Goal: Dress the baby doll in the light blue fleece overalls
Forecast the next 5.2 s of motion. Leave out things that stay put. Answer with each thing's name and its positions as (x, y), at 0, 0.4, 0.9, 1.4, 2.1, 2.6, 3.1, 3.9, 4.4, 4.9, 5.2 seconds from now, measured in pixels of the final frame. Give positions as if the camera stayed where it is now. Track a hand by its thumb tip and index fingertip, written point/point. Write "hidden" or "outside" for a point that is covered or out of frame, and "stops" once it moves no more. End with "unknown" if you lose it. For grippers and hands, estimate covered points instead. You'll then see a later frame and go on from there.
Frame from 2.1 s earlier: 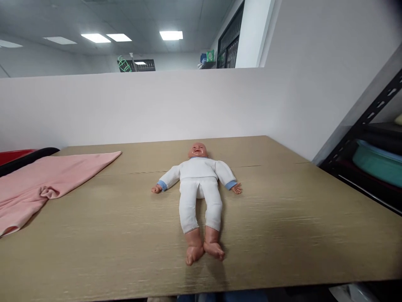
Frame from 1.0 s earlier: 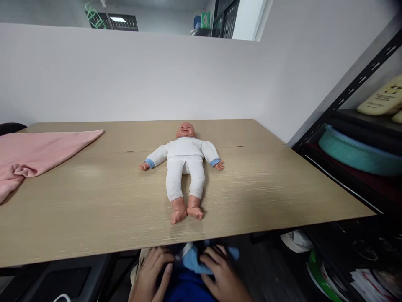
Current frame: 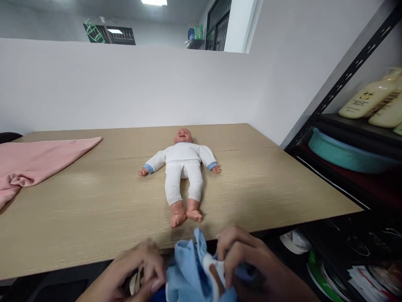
light blue fleece overalls: (196, 274) (205, 246) (187, 239) (188, 236) (182, 235) (178, 233) (180, 225) (173, 229) (177, 215) (179, 211) (178, 209)
left hand: (154, 280)/(157, 286) (194, 231)/(194, 220) (184, 208)/(184, 206) (180, 242)/(182, 220) (171, 233)/(181, 224) (159, 233)/(170, 233) (166, 206)/(179, 205) (167, 221)/(167, 210) (166, 217)/(168, 203) (165, 208)/(169, 197) (166, 205)/(170, 199)
right hand: (230, 279)/(227, 288) (215, 218)/(204, 197) (221, 207)/(221, 199) (205, 215)/(192, 203) (193, 249)/(174, 227) (185, 225)/(176, 217) (179, 201)/(178, 204) (181, 221)/(177, 211) (185, 218)/(179, 197) (182, 209)/(177, 196) (182, 204)/(180, 197)

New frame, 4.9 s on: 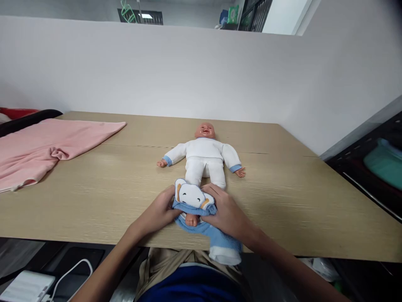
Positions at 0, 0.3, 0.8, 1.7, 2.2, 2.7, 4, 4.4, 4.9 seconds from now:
light blue fleece overalls: (201, 216) (201, 214) (204, 208) (211, 207) (218, 216) (223, 211) (224, 205) (231, 212) (227, 216)
left hand: (184, 207)/(189, 196) (185, 204)/(189, 199) (185, 194)/(184, 196) (182, 177)/(184, 174) (220, 202)/(222, 197) (226, 202)/(230, 200) (226, 199)/(232, 204) (226, 214)/(227, 203) (215, 209)/(220, 198)
right hand: (201, 212)/(197, 197) (202, 206)/(201, 198) (203, 202)/(204, 202) (224, 184)/(229, 199) (235, 208)/(234, 217) (248, 219)/(236, 215) (237, 205)/(233, 196) (234, 214)/(234, 204) (225, 220)/(226, 204)

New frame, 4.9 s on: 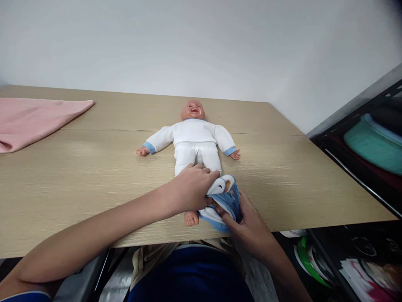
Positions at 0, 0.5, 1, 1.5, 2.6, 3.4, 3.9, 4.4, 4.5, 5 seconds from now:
light blue fleece overalls: (222, 203) (218, 202) (215, 194) (214, 188) (204, 181) (205, 171) (199, 167) (202, 162) (201, 162) (201, 158)
baby doll in white top: (195, 143) (195, 141) (195, 142) (195, 142) (196, 142) (195, 141) (196, 139) (198, 136) (197, 136) (195, 130)
left hand: (209, 197)/(214, 185) (209, 206)/(227, 183) (216, 190)/(222, 183) (215, 195)/(224, 178) unknown
right hand: (220, 208)/(220, 190) (224, 206)/(227, 191) (231, 192)/(230, 192) (231, 194)/(232, 180) (218, 170)/(223, 173) (215, 145)/(217, 151) (216, 147)/(215, 152) unknown

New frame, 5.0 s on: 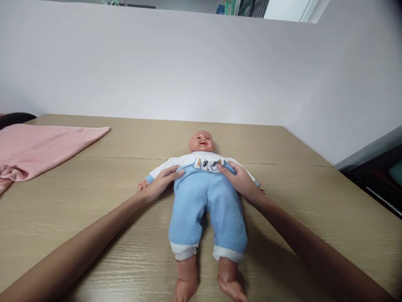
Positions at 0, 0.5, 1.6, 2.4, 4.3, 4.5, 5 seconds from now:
light blue fleece overalls: (207, 200) (207, 204) (202, 203) (201, 201) (214, 205) stops
baby doll in white top: (202, 161) (204, 163) (198, 169) (200, 167) (205, 171) stops
left hand: (186, 171)/(187, 176) (181, 168)/(182, 171) (171, 164)/(171, 167) (168, 180)/(169, 179) (191, 155)/(189, 158) (186, 164)/(181, 160) (177, 178)/(179, 164)
right hand: (218, 166)/(219, 169) (230, 173)/(224, 171) (176, 155)/(170, 148) (185, 157)/(175, 153) (197, 156)/(202, 159) (201, 160)/(209, 163) (214, 153)/(216, 158)

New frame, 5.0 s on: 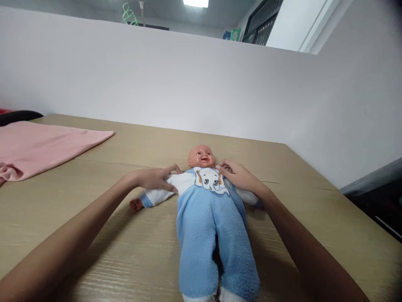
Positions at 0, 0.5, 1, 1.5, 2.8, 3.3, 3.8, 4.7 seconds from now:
left hand: (178, 190)/(181, 175) (230, 186)/(230, 179) (234, 188)/(230, 182) (243, 190)/(241, 188) (227, 168)/(228, 165) (220, 168)/(225, 164) (217, 172)/(225, 170) (187, 201)/(183, 202)
right hand: (217, 167)/(220, 172) (258, 207)/(256, 192) (268, 195)/(270, 187) (240, 184)/(238, 181) (233, 174)/(230, 176) unknown

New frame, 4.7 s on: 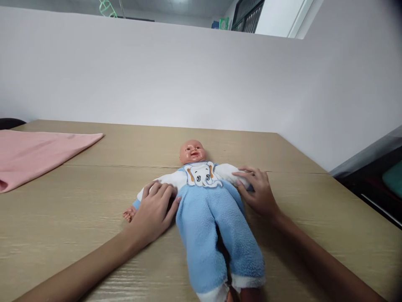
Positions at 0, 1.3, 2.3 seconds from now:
left hand: (180, 198)/(177, 198) outside/(230, 273) outside/(227, 286)
right hand: (238, 183)/(233, 176) (225, 185)/(225, 189) (225, 187)/(224, 190)

